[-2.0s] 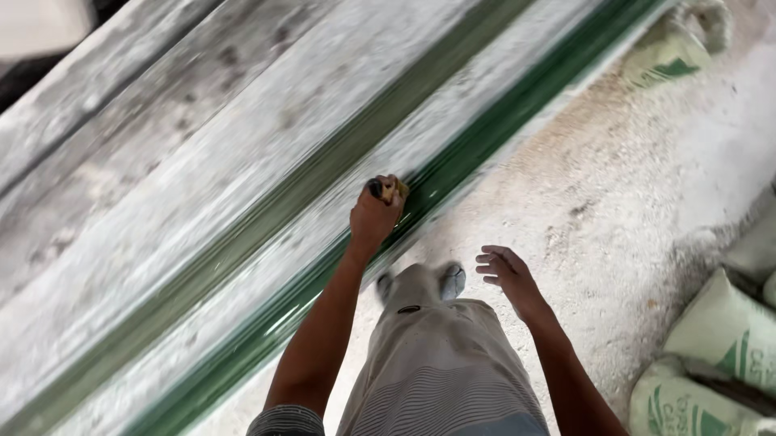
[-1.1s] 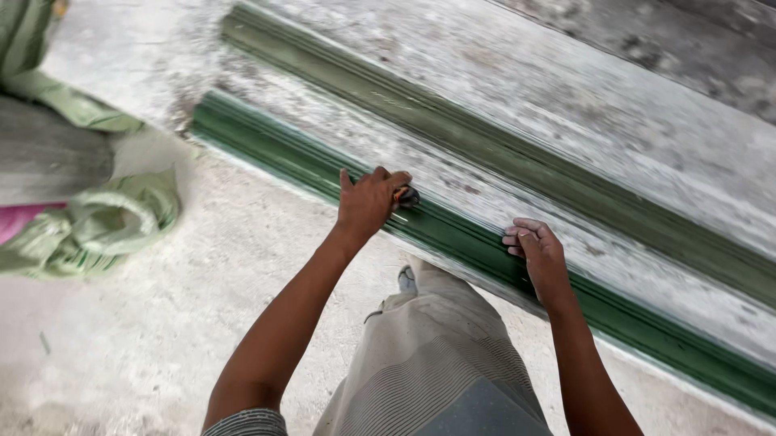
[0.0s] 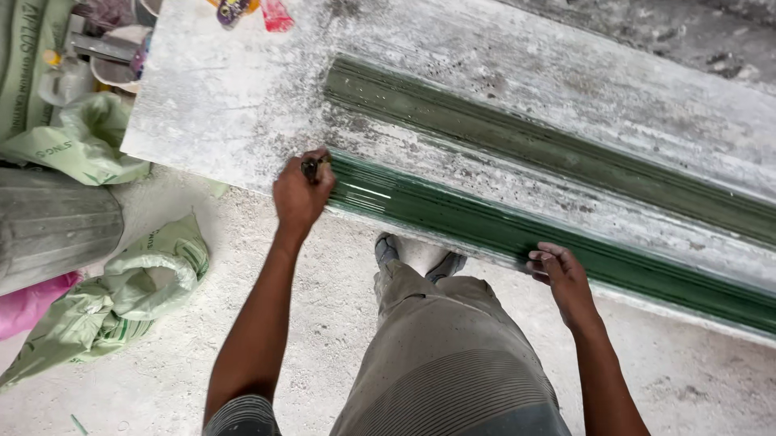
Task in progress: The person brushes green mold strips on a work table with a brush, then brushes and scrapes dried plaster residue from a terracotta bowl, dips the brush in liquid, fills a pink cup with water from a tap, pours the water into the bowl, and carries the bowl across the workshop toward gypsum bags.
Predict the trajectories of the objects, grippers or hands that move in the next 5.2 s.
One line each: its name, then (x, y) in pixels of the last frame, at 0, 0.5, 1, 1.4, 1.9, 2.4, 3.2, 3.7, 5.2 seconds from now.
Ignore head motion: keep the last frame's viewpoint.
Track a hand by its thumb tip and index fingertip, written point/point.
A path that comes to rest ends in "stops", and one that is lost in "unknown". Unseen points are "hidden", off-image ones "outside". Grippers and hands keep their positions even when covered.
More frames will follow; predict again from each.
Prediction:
wide paintbrush with wooden handle: (314, 168) (469, 217) (628, 260) (726, 292) outside outside outside outside outside
left hand: (326, 167)/(319, 154) (483, 221)/(478, 205) (644, 263)/(639, 247) (739, 302)/(734, 284) outside outside outside outside outside
right hand: (548, 254)/(539, 246) (581, 299)/(571, 288) (689, 384)/(675, 370) (773, 384)/(761, 369) outside outside outside outside outside

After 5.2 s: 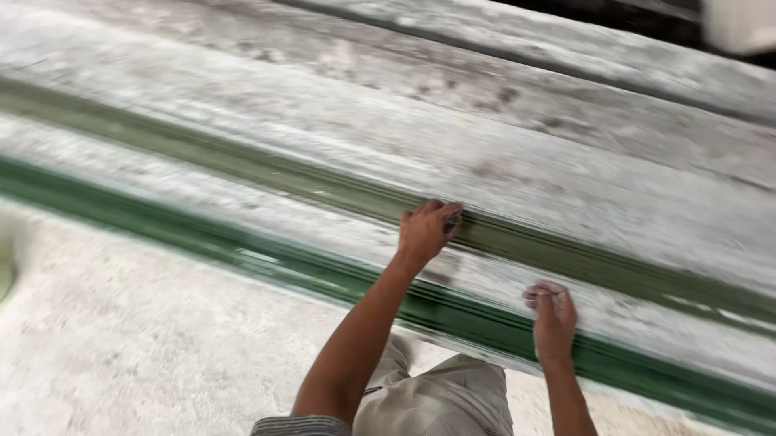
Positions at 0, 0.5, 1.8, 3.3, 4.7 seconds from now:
wide paintbrush with wooden handle: (452, 222) (298, 177) (7, 94) (47, 91) (440, 198)
left hand: (455, 231)/(459, 205) (302, 188)/(298, 157) (11, 99)/(4, 72) (50, 101)/(61, 89) (452, 206)/(456, 196)
right hand: (543, 290)/(538, 285) (370, 224)/(367, 222) (86, 144)/(88, 147) (250, 220)/(262, 220) (485, 375)/(490, 365)

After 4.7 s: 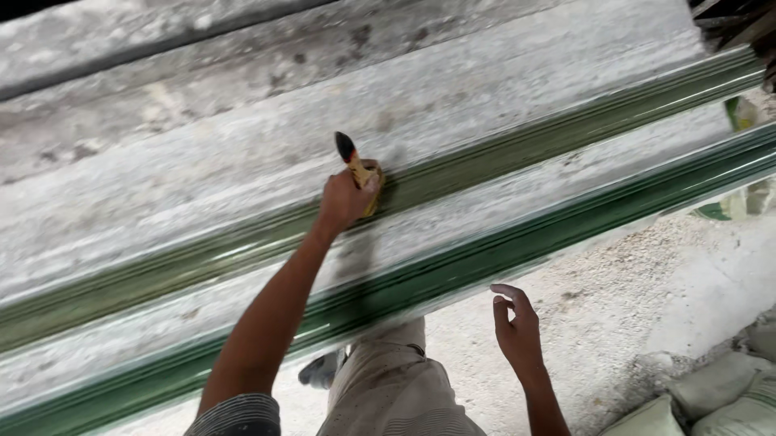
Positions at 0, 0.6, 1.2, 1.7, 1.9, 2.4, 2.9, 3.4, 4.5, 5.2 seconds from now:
wide paintbrush with wooden handle: (360, 176) (552, 117) (681, 78) (738, 78) (702, 87) (476, 146) (306, 186) (111, 246) outside outside
left hand: (376, 176)/(373, 164) (567, 121)/(560, 110) (692, 83)/(676, 79) (742, 84)/(722, 89) (708, 91)/(706, 68) (490, 147)/(474, 145) (315, 194)/(300, 189) (132, 257)/(117, 255) outside outside
right hand: (497, 300)/(496, 288) (659, 191)/(653, 184) (669, 147)/(676, 149) (669, 154)/(668, 152) (656, 154)/(660, 155) (616, 125)/(637, 130) (396, 225)/(393, 223) (222, 255)/(223, 253) outside outside

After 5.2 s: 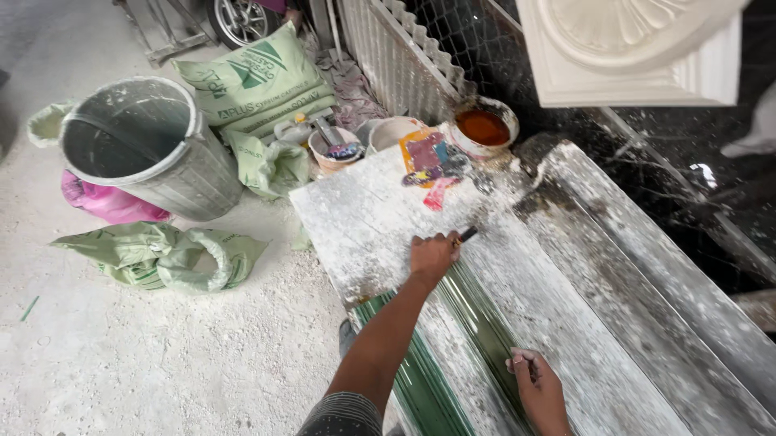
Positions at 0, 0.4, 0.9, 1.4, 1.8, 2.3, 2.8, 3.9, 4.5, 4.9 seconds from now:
wide paintbrush with wooden handle: (461, 240) (423, 207) (391, 223) (413, 246) (388, 252) (371, 259) (377, 265) (384, 266) (367, 243) (346, 246)
left hand: (454, 249)/(452, 240) (427, 217)/(426, 206) (398, 234)/(401, 223) (420, 257)/(420, 245) (397, 261)/(397, 250) (381, 266)/(377, 256) (386, 274)/(384, 264) (389, 276)/(388, 264) (380, 249)/(376, 239) (359, 248)/(356, 244)
right hand: (518, 360)/(513, 353) (475, 298)/(472, 294) (453, 279)/(451, 276) (467, 294)/(465, 292) (457, 301)/(454, 299) (450, 306)/(448, 304) (449, 311)/(447, 310) (450, 320)/(448, 315) (456, 318)/(453, 315) (444, 300)/(442, 296)

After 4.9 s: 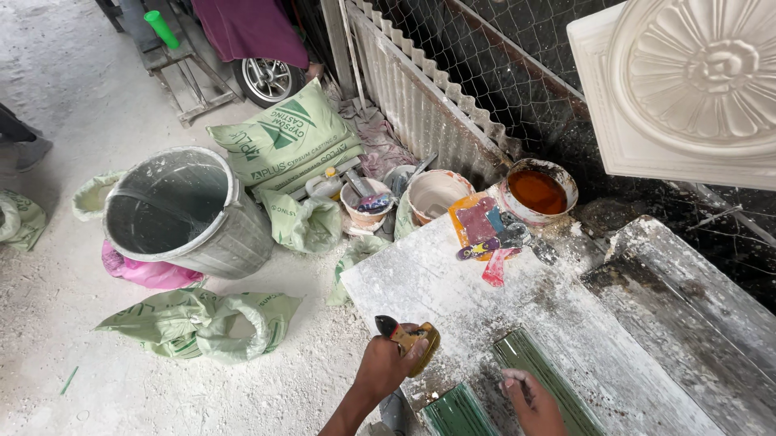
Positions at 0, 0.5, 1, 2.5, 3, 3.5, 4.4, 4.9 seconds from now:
wide paintbrush with wooden handle: (410, 340) (436, 344) (544, 412) (565, 197) (556, 183) stops
plaster-coated terracotta-colored bowl: (439, 197) (439, 197) (439, 197) (439, 197) (439, 197) (440, 206) (387, 188) (408, 282)
left hand: (424, 342)/(417, 333) (450, 353)/(434, 357) (525, 430)/(506, 404) (563, 197)/(554, 209) (543, 205)/(538, 203) (426, 215)/(419, 228) (352, 221)/(358, 233) (377, 312)/(375, 321)
right hand: (509, 380)/(505, 372) (524, 369)/(515, 361) (532, 404)/(533, 396) outside (493, 420)/(500, 412) (409, 295)/(418, 283) (455, 249)/(462, 234) (462, 293)/(470, 275)

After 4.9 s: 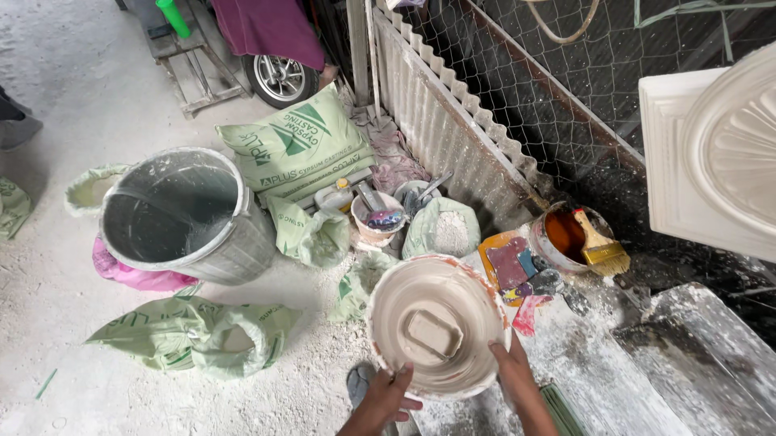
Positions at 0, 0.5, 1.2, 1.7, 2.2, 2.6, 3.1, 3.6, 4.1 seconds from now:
plaster-coated terracotta-colored bowl: (438, 327) (453, 329) (471, 335) (463, 346) stops
small black rectangular scoop crusted with plaster: (432, 333) (437, 331) (449, 318) (463, 306) (463, 288) (469, 298) (475, 303) (476, 313) (479, 315)
left hand: (409, 362)/(401, 366) (397, 301)/(386, 281) (412, 313)/(411, 294) (456, 308)/(434, 269) (471, 282)/(442, 256) (474, 287)/(449, 263) (466, 271)/(462, 263) (468, 290)/(460, 287) (479, 291)/(452, 284)
right hand: (493, 343)/(499, 322) (430, 355)/(441, 307) (450, 349)/(473, 306) (483, 308)/(491, 284) (500, 282)/(485, 276) (495, 288)/(489, 288) (502, 303)/(503, 307) (509, 308)/(492, 295) (509, 308)/(479, 302)

